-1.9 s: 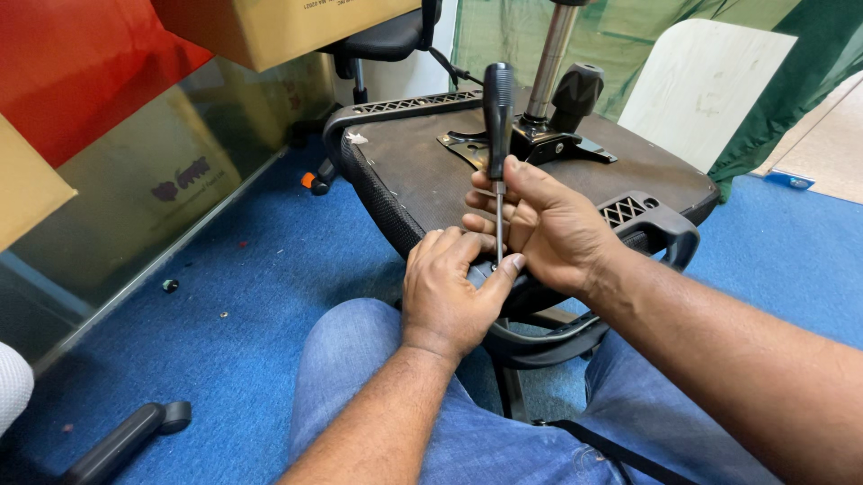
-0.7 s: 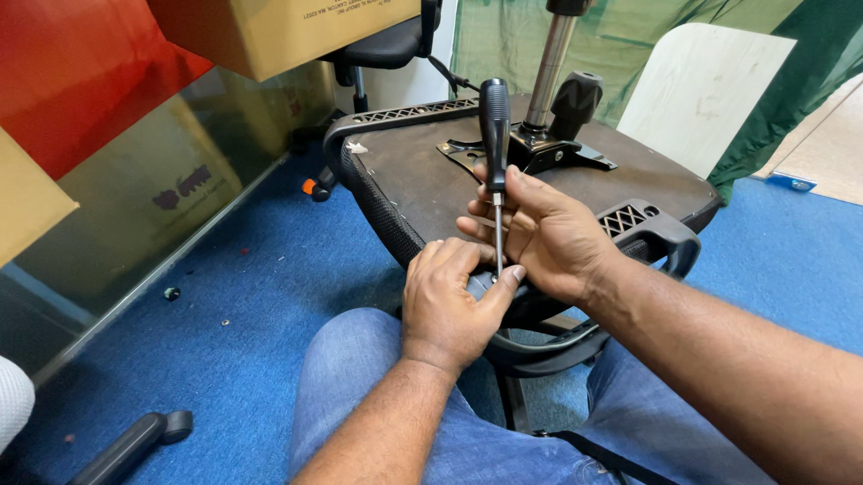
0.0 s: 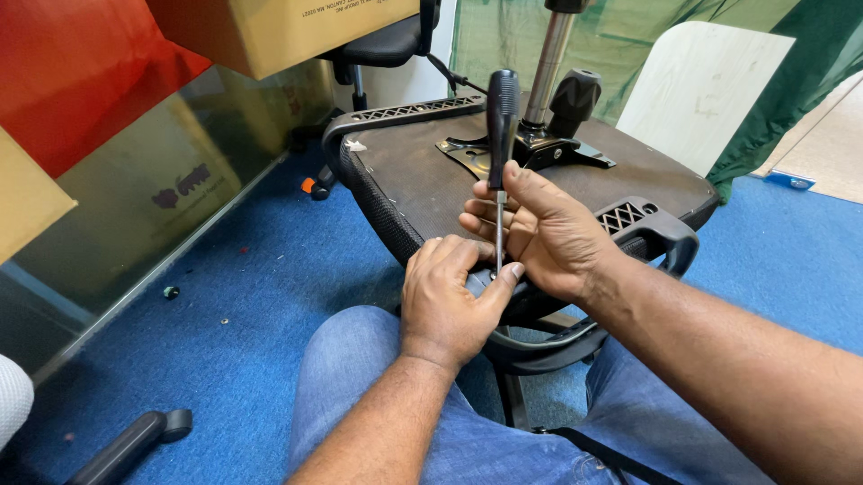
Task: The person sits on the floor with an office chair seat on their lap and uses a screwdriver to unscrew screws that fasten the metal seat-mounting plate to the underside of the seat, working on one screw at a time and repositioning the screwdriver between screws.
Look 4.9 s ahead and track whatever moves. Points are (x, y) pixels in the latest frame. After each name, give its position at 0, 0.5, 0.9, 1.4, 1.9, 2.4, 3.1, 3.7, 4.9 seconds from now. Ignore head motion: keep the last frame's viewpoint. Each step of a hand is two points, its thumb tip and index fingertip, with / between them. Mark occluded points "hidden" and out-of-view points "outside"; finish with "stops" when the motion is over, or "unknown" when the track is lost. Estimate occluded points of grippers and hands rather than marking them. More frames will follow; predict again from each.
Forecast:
right hand: (516, 163)/(488, 183) (519, 167)/(489, 175) (521, 164)/(484, 175) (522, 153)/(489, 179) (515, 166)/(491, 178) (529, 154)/(488, 182) (518, 167)/(487, 171) (508, 173)/(483, 175) (501, 175)/(475, 178)

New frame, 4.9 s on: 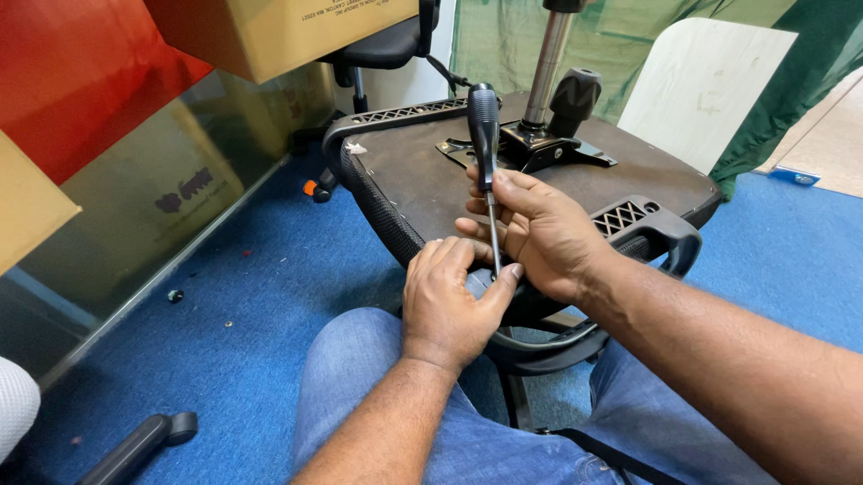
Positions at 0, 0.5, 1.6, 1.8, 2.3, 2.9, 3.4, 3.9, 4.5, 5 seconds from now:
right hand: (500, 175)/(475, 179) (505, 171)/(476, 180) (500, 178)/(481, 170) (493, 179)/(484, 185) (498, 172)/(479, 183) (520, 165)/(484, 166) (513, 165)/(490, 180) (506, 171)/(486, 170) stops

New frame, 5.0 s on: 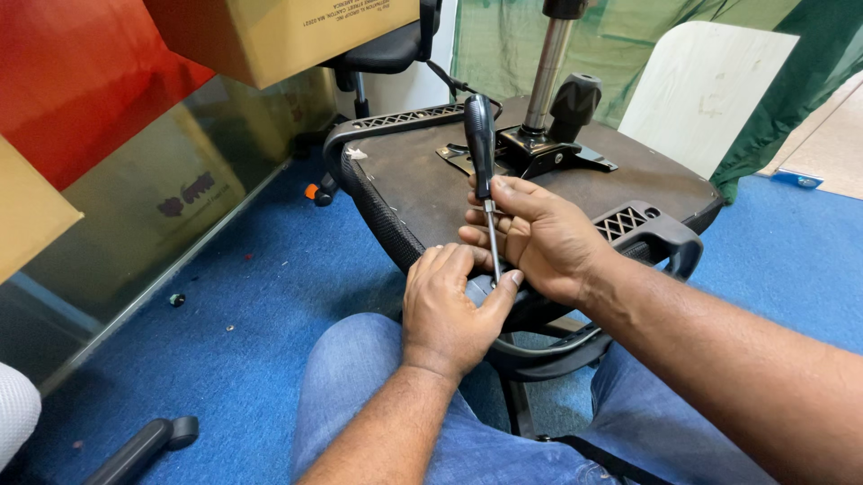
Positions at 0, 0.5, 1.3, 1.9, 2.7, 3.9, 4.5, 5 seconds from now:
right hand: (499, 179)/(478, 191) (500, 178)/(475, 183) (514, 168)/(479, 183) (503, 172)/(481, 189) (503, 172)/(472, 185) (516, 161)/(483, 192) (514, 172)/(490, 179) (502, 178)/(480, 185)

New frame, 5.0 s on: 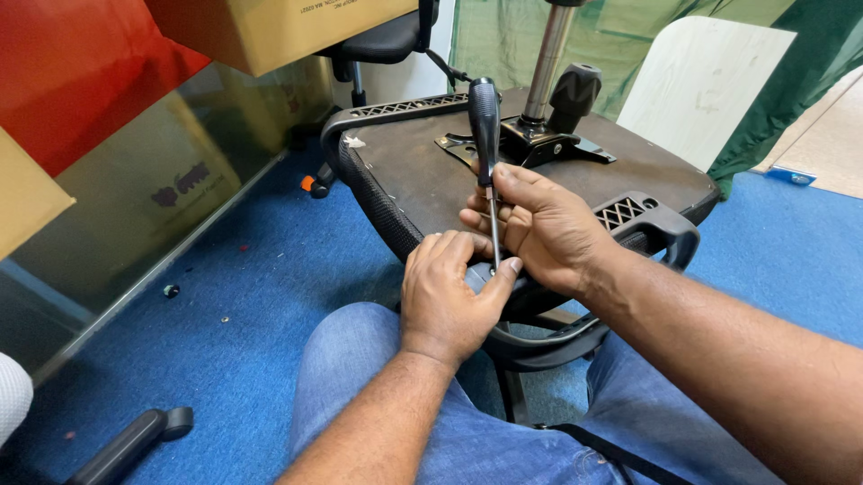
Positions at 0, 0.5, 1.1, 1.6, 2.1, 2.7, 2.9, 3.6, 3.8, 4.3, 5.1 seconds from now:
right hand: (502, 167)/(480, 174) (507, 169)/(478, 171) (511, 162)/(491, 177) (507, 173)/(483, 168) (514, 159)/(487, 179) (508, 164)/(488, 177) (511, 162)/(486, 176) (517, 152)/(481, 182) (515, 161)/(484, 167) (521, 158)/(481, 180) (522, 156)/(485, 165)

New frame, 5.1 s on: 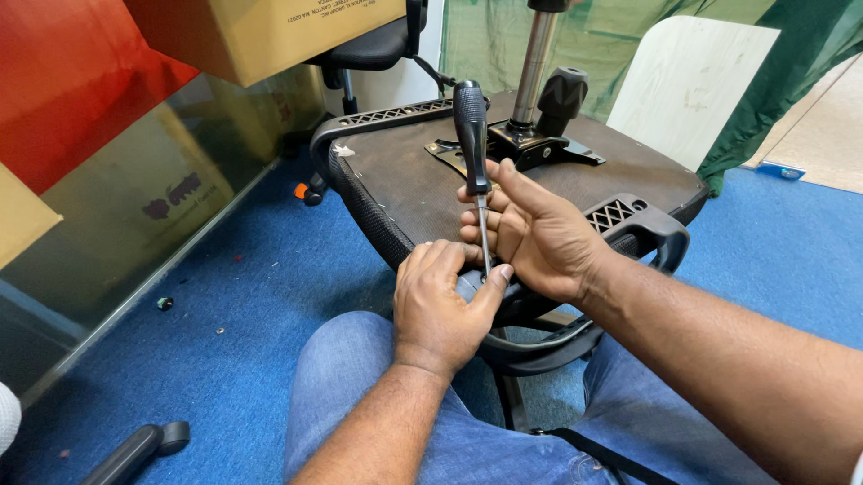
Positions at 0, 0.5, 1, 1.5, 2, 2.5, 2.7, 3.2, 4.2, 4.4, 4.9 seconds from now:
right hand: (509, 165)/(474, 174) (497, 176)/(472, 189) (494, 176)/(466, 180) (495, 175)/(470, 183) (484, 180)/(471, 183) (501, 169)/(466, 179) (486, 179)/(460, 179) (494, 175)/(466, 180) stops

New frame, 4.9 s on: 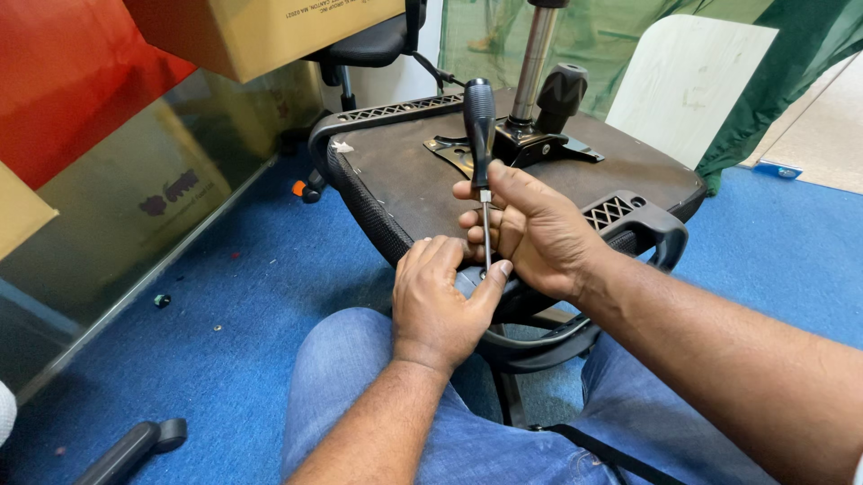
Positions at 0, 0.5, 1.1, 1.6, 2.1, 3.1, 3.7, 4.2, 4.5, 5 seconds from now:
black-handled screwdriver: (481, 170) (478, 170) (481, 170) (480, 170) (481, 174) (462, 165) (469, 167) stops
right hand: (497, 165)/(475, 179) (493, 175)/(467, 175) (502, 162)/(479, 180) (494, 168)/(477, 176) (494, 169)/(473, 178) (472, 168)/(461, 177) (488, 172)/(463, 172) (483, 169)/(468, 168) (494, 169)/(469, 157) (484, 168)/(469, 158)

